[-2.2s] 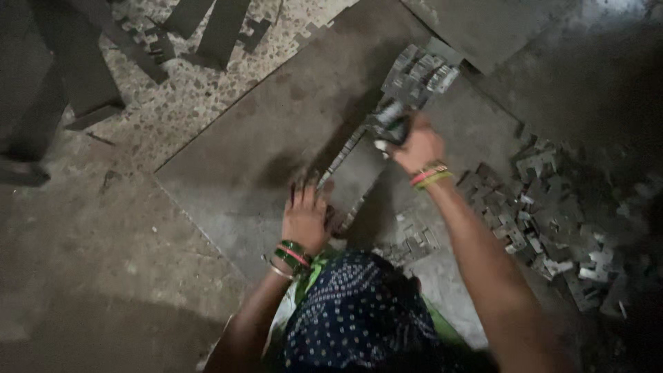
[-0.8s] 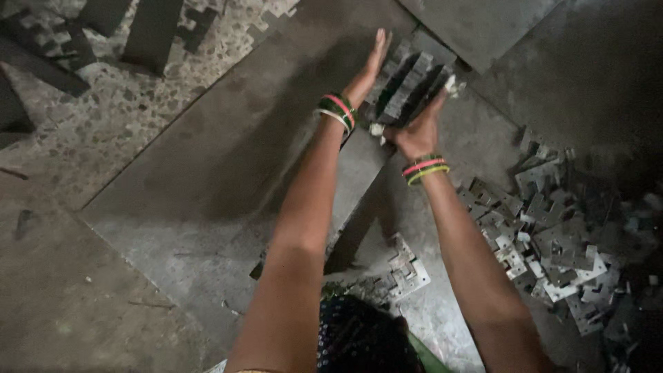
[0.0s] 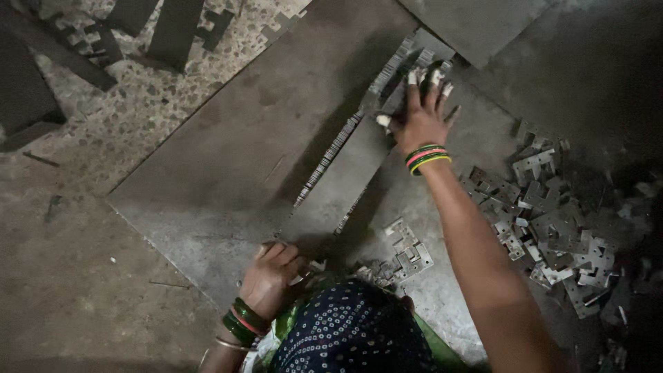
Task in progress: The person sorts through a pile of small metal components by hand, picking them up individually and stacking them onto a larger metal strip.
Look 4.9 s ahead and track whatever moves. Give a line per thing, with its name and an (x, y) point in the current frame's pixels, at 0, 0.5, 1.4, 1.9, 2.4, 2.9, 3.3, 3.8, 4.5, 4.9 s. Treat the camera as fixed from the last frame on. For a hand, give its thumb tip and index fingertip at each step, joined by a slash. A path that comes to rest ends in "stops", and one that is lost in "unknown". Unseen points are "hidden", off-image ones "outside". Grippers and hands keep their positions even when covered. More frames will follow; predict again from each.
bundle of E-shaped metal plates: hidden hidden hidden hidden (408, 159) (441, 169) (429, 158) (436, 175) (431, 185) (429, 179)
left hand: (310, 278)/(302, 264) (319, 289)/(302, 276) (312, 281)/(301, 261) (383, 232)/(375, 207) (429, 164)/(413, 155) (429, 128)/(440, 155) (418, 128)/(421, 139) (445, 159)/(448, 164) (444, 156)/(435, 163) (441, 166)/(435, 165)
right hand: (388, 121)/(418, 78) (386, 111)/(421, 61) (392, 104)/(436, 37) (467, 225)/(468, 211) (424, 224)/(426, 223) (453, 208)/(453, 210) (450, 207)/(452, 207) (482, 211)/(494, 215) (482, 215)/(472, 186) (488, 228)/(486, 210)

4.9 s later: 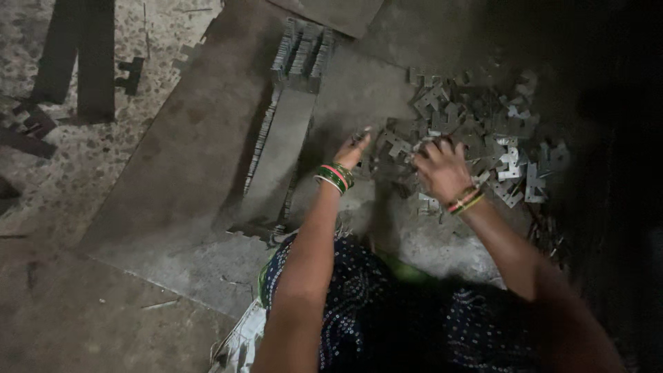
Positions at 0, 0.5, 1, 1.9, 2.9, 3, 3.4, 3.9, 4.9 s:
bundle of E-shaped metal plates: (364, 150) (367, 158) (366, 168) (371, 165) (376, 168) (378, 164) (381, 169) (379, 170) (394, 175)
left hand: (367, 134)/(365, 135) (371, 145)/(365, 145) (344, 130)/(375, 145) (356, 133)/(357, 146) (366, 137)/(376, 134) (369, 138)/(381, 140) (356, 142)/(385, 149) (362, 138)/(388, 145) (390, 147)/(406, 160)
right hand: (424, 172)/(416, 158) (409, 158)/(413, 147) (419, 149)/(414, 128) (420, 165)/(407, 147) (440, 190)/(436, 169) (442, 181)/(444, 170) (430, 181)/(435, 171) (447, 203)/(461, 210) (443, 192)/(449, 190)

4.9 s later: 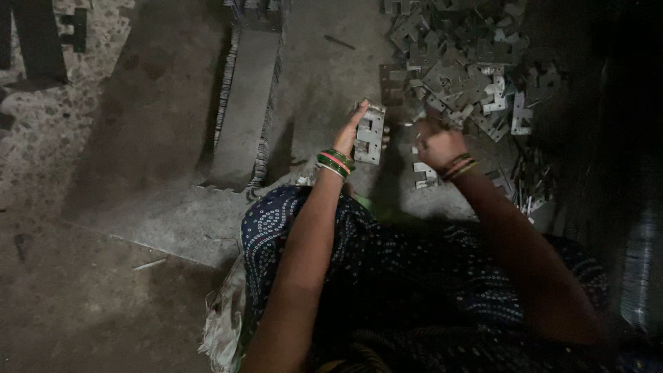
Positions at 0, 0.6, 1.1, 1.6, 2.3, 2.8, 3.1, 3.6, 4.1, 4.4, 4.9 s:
bundle of E-shaped metal plates: (370, 133) (368, 134) (367, 140) (364, 139) (374, 148) (377, 152) (377, 147) stops
left hand: (363, 102)/(381, 115) (352, 105)/(365, 107) (331, 112)/(359, 112) (334, 113)/(354, 117) (363, 122)/(380, 127) (366, 121)/(384, 130) (368, 120)/(387, 129) (365, 118)/(389, 130) (372, 122)/(388, 127) (374, 122)/(394, 131) (382, 137)/(393, 139)
right hand: (420, 146)/(426, 143) (416, 167)/(429, 156) (422, 161)/(423, 150) (467, 165)/(475, 155) (454, 110)/(450, 108) (449, 127)/(445, 109) (445, 137)/(448, 130) (434, 116)/(429, 101) (437, 117)/(435, 101) (442, 131)/(438, 97) (455, 130)/(452, 110)

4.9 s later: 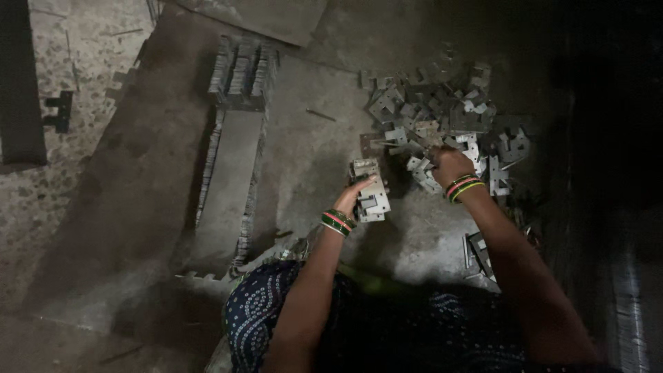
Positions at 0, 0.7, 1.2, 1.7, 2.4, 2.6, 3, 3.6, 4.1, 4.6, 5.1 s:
left hand: (371, 178)/(381, 180) (367, 168)/(373, 174) (362, 165)/(370, 169) (365, 168)/(369, 165) (356, 166)/(366, 165) (357, 166)/(371, 169) (367, 174)/(377, 176) (362, 167)/(372, 169) (362, 172)/(371, 174) (358, 167)/(374, 174) (361, 168)/(370, 167)
right hand: (438, 173)/(434, 155) (416, 182)/(435, 180) (424, 185)/(444, 166) (415, 180)/(424, 171) (414, 193)/(426, 191) (422, 193)/(428, 184) (417, 181)/(422, 163) (422, 184)/(422, 168) (426, 180)/(434, 172) (410, 156)/(420, 142) (420, 176)/(429, 157)

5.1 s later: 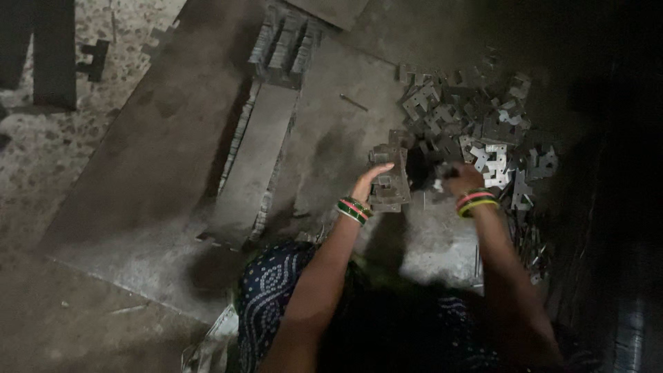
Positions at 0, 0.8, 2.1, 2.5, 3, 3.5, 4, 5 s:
bundle of E-shaped metal plates: (390, 179) (422, 206) (401, 193) (291, 129) (286, 106) hidden hidden hidden
left hand: (386, 166)/(393, 167) (409, 209)/(409, 190) (375, 140)/(382, 140) (374, 170)/(365, 156) (331, 164)/(332, 154) (321, 162)/(329, 159) (341, 166)/(343, 167) (363, 184)/(359, 181)
right hand: (441, 182)/(452, 166) (414, 225)/(444, 193) (401, 208)/(403, 188) (287, 155)/(300, 122) (289, 138)/(298, 100) (482, 168)/(499, 151) (504, 173)/(511, 157) (455, 221)/(462, 204)

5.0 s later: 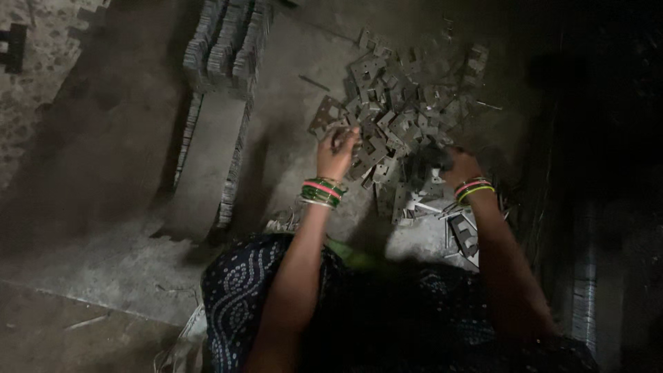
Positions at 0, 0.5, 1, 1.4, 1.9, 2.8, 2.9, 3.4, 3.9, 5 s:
bundle of E-shaped metal plates: hidden (385, 162) (376, 171) (378, 170) (365, 164) (362, 159) (366, 159) (365, 158) (362, 161) (370, 158)
left hand: (356, 132)/(352, 132) (370, 134)/(386, 147) (371, 139)/(375, 142) (369, 140)/(383, 140) (355, 137)/(363, 131) (366, 147)/(367, 140) (370, 151)/(369, 140) (374, 151)/(363, 133) (370, 147)/(365, 140) (355, 131)/(369, 127)
right hand: (440, 175)/(446, 159) (431, 169)/(432, 160) (437, 167)/(439, 153) (419, 153)/(425, 141) (427, 174)/(416, 154) (468, 167)/(474, 172) (483, 167)/(486, 168) (479, 177)/(479, 169) (415, 150)/(423, 146) (432, 145)/(436, 142)

